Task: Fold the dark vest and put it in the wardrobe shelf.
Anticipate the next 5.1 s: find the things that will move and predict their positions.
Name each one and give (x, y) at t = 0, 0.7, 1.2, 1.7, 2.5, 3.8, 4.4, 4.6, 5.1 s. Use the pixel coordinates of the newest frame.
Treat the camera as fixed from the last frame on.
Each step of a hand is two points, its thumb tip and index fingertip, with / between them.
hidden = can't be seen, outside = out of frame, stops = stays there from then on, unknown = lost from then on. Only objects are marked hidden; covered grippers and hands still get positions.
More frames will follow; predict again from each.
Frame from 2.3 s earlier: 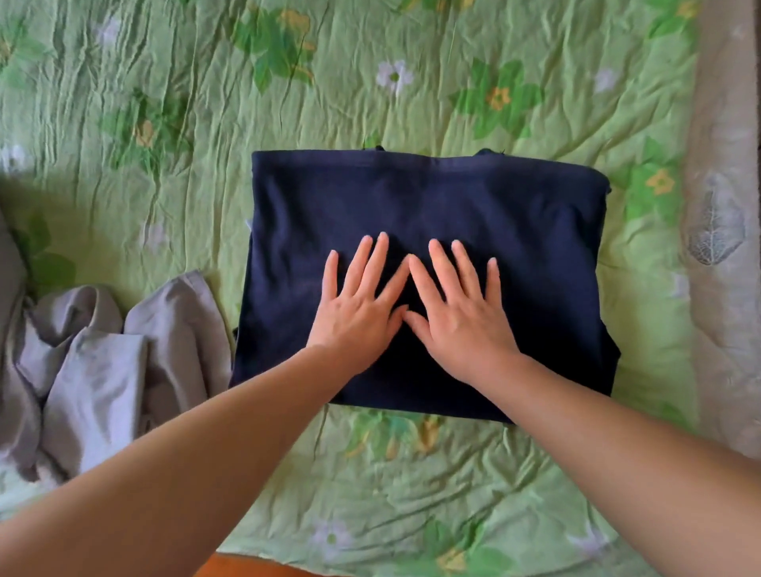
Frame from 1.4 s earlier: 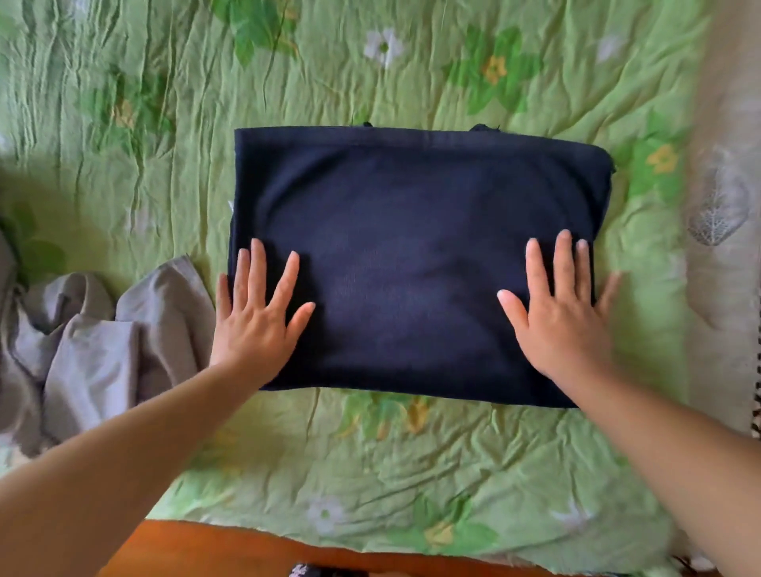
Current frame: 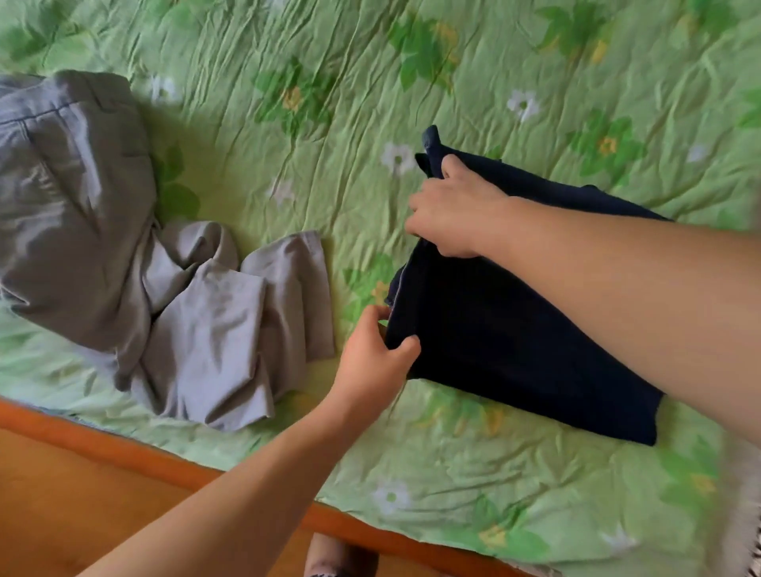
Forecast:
dark navy vest: (505, 303) (631, 325) (627, 327) (597, 325) (542, 316) (605, 324) hidden hidden hidden
left hand: (413, 336)/(404, 318) (656, 466)/(653, 414) (571, 397)/(552, 386) (458, 264)/(456, 260) (442, 265)/(428, 222) (476, 292)/(497, 244) unknown
right hand: (446, 227)/(436, 235) (686, 347)/(660, 328) (611, 257)/(639, 196) (638, 343)/(643, 335) (633, 312)/(672, 283) (640, 357)/(640, 303) unknown

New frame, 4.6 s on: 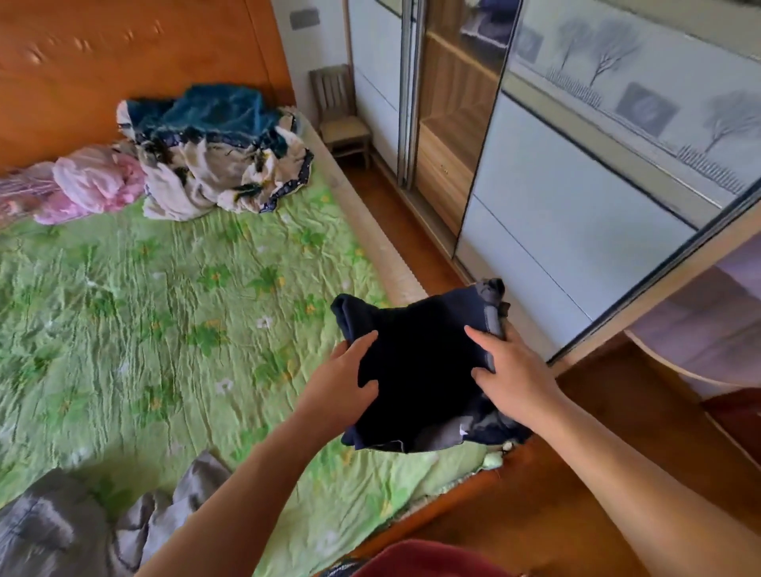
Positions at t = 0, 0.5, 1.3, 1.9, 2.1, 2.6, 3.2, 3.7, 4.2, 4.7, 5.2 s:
dark navy vest: (422, 371) (710, 442) (631, 283) (581, 232) (542, 205) (470, 127) (442, 85) (386, 27) outside outside outside
left hand: (374, 377)/(374, 326) (643, 433)/(640, 367) (590, 287)/(572, 244) (549, 241)/(528, 203) (513, 210)/(496, 176) (439, 128)/(430, 103) (413, 82)/(406, 62) (359, 19)/(357, 4) outside outside outside
right hand: (473, 366)/(465, 323) outside (678, 267)/(652, 237) (616, 208)/(592, 186) (573, 186)/(554, 170) (500, 110)/(486, 95) (468, 63)/(455, 51) (409, 6)/outside outside outside outside

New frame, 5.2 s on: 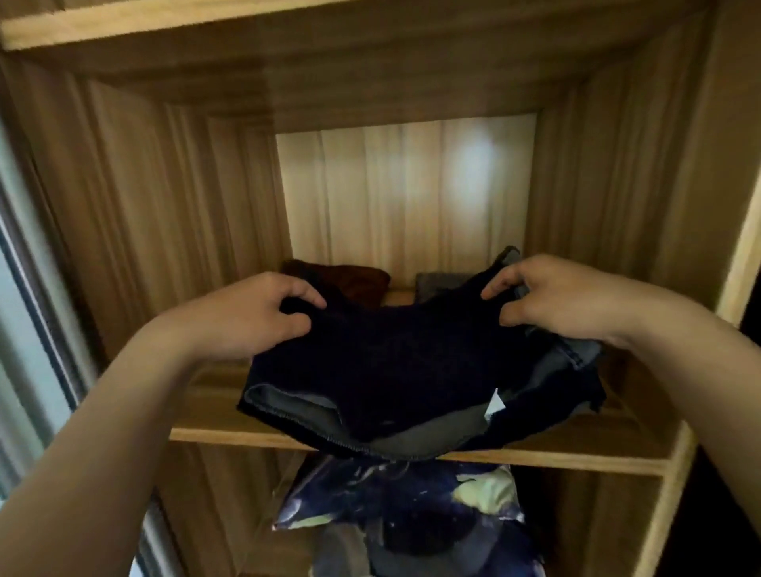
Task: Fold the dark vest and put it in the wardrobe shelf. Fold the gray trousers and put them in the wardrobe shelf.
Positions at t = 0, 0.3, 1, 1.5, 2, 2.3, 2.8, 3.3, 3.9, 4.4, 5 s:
dark navy vest: (414, 369) (401, 339) (321, 290) (319, 319) (327, 324) (325, 320) (311, 306) (311, 306) (311, 306) (311, 306) hidden
left hand: (312, 319)/(334, 308) (311, 304)/(327, 290) (291, 312)/(274, 293) (294, 296)/(284, 285) (314, 304)/(298, 290) (314, 300)/(298, 287) (302, 327)/(295, 312) (290, 399)/(286, 381) outside outside unknown
right hand: (493, 318)/(476, 299) (481, 299)/(464, 283) (345, 229)/(334, 217) (300, 285)/(322, 278) (310, 292)/(332, 277) (311, 290)/(330, 276) (315, 338)/(329, 310) (363, 395)/(377, 392) outside outside unknown

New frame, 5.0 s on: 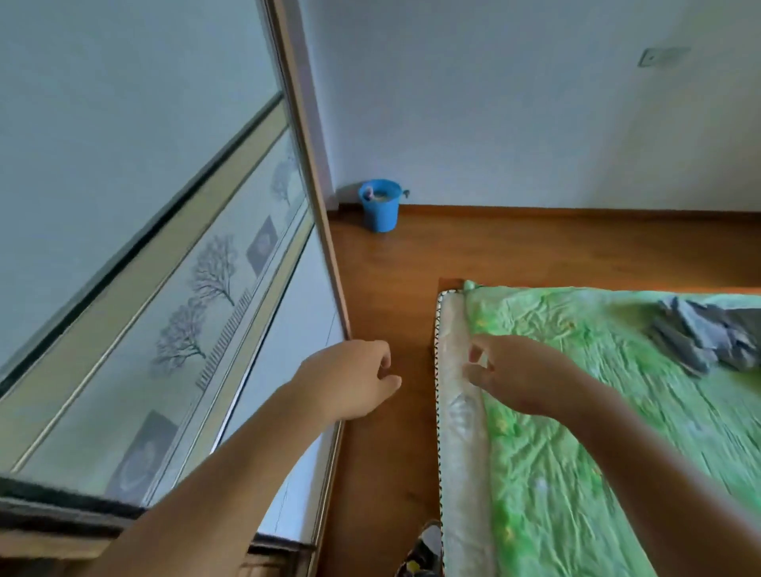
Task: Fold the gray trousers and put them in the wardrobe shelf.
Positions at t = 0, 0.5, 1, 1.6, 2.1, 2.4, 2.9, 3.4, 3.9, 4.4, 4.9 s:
left hand: (402, 373)/(386, 367) (492, 272)/(477, 272) (544, 215)/(535, 216) (524, 169)/(519, 172) (497, 133)/(498, 137) (498, 113)/(499, 117) (553, 110)/(557, 115) (664, 134)/(667, 140) (751, 190)/(757, 201) outside outside
right hand: (459, 365)/(472, 363) (563, 282)/(573, 285) (618, 255)/(631, 263) (561, 189)/(572, 198) (521, 149)/(524, 154) (520, 126)/(525, 130) (570, 123)/(573, 132) (677, 152)/(680, 160) (745, 210)/(742, 223) outside outside

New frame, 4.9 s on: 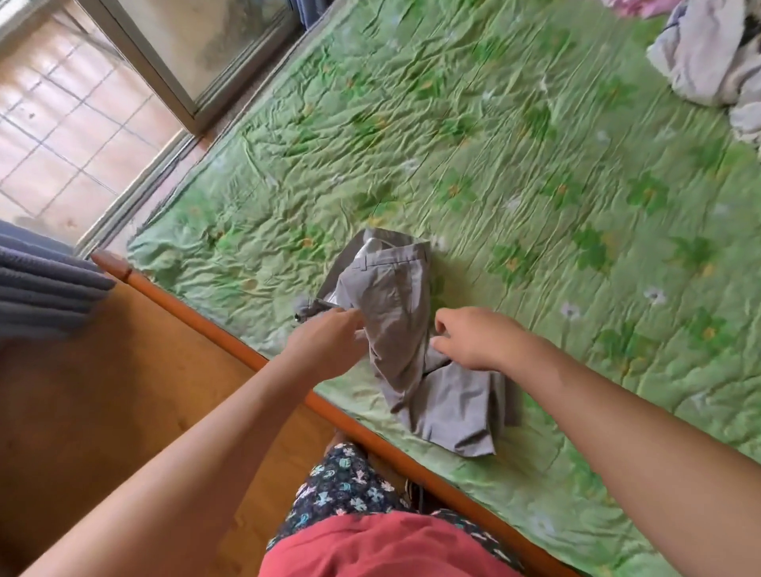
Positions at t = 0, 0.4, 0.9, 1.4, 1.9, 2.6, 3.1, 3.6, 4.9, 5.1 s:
gray trousers: (404, 339) (398, 337) (396, 346) (442, 327) (591, 331) outside outside outside (754, 332) (708, 326)
left hand: (364, 335)/(365, 323) (328, 272)/(331, 274) (337, 270)/(351, 274) (305, 239)/(318, 241) (419, 238)/(398, 193) outside unknown
right hand: (433, 336)/(446, 334) (375, 262)/(383, 247) (377, 280)/(398, 288) (502, 289)/(531, 304) outside outside unknown

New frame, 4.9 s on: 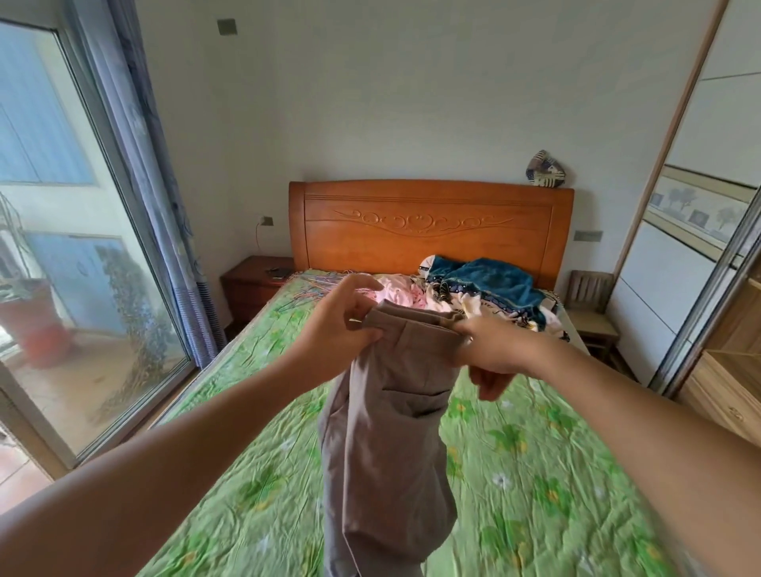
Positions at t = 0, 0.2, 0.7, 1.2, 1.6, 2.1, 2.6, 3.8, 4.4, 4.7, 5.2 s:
gray trousers: (392, 458) (376, 464) (407, 470) (434, 479) (376, 424) (388, 366) (372, 368) (341, 372) (346, 376) (346, 389) (315, 434)
left hand: (372, 337)/(382, 294) (358, 326)/(379, 289) (342, 355)/(358, 333) (345, 371)/(328, 371) (308, 276)/(316, 265) (337, 198)/(336, 79) (375, 204)/(354, 188) (313, 193)/(293, 182) (324, 200)/(299, 186) (312, 210)/(290, 186) (184, 208)/(217, 186)
right hand: (457, 356)/(450, 351) (461, 359)/(459, 360) (446, 337)/(465, 345) (449, 333)/(463, 341) (450, 288)/(467, 274) (418, 227)/(412, 201) (480, 362)/(481, 374) (412, 342)/(403, 335) (401, 310)/(404, 277) (370, 249)/(370, 240) (390, 200)/(389, 185)

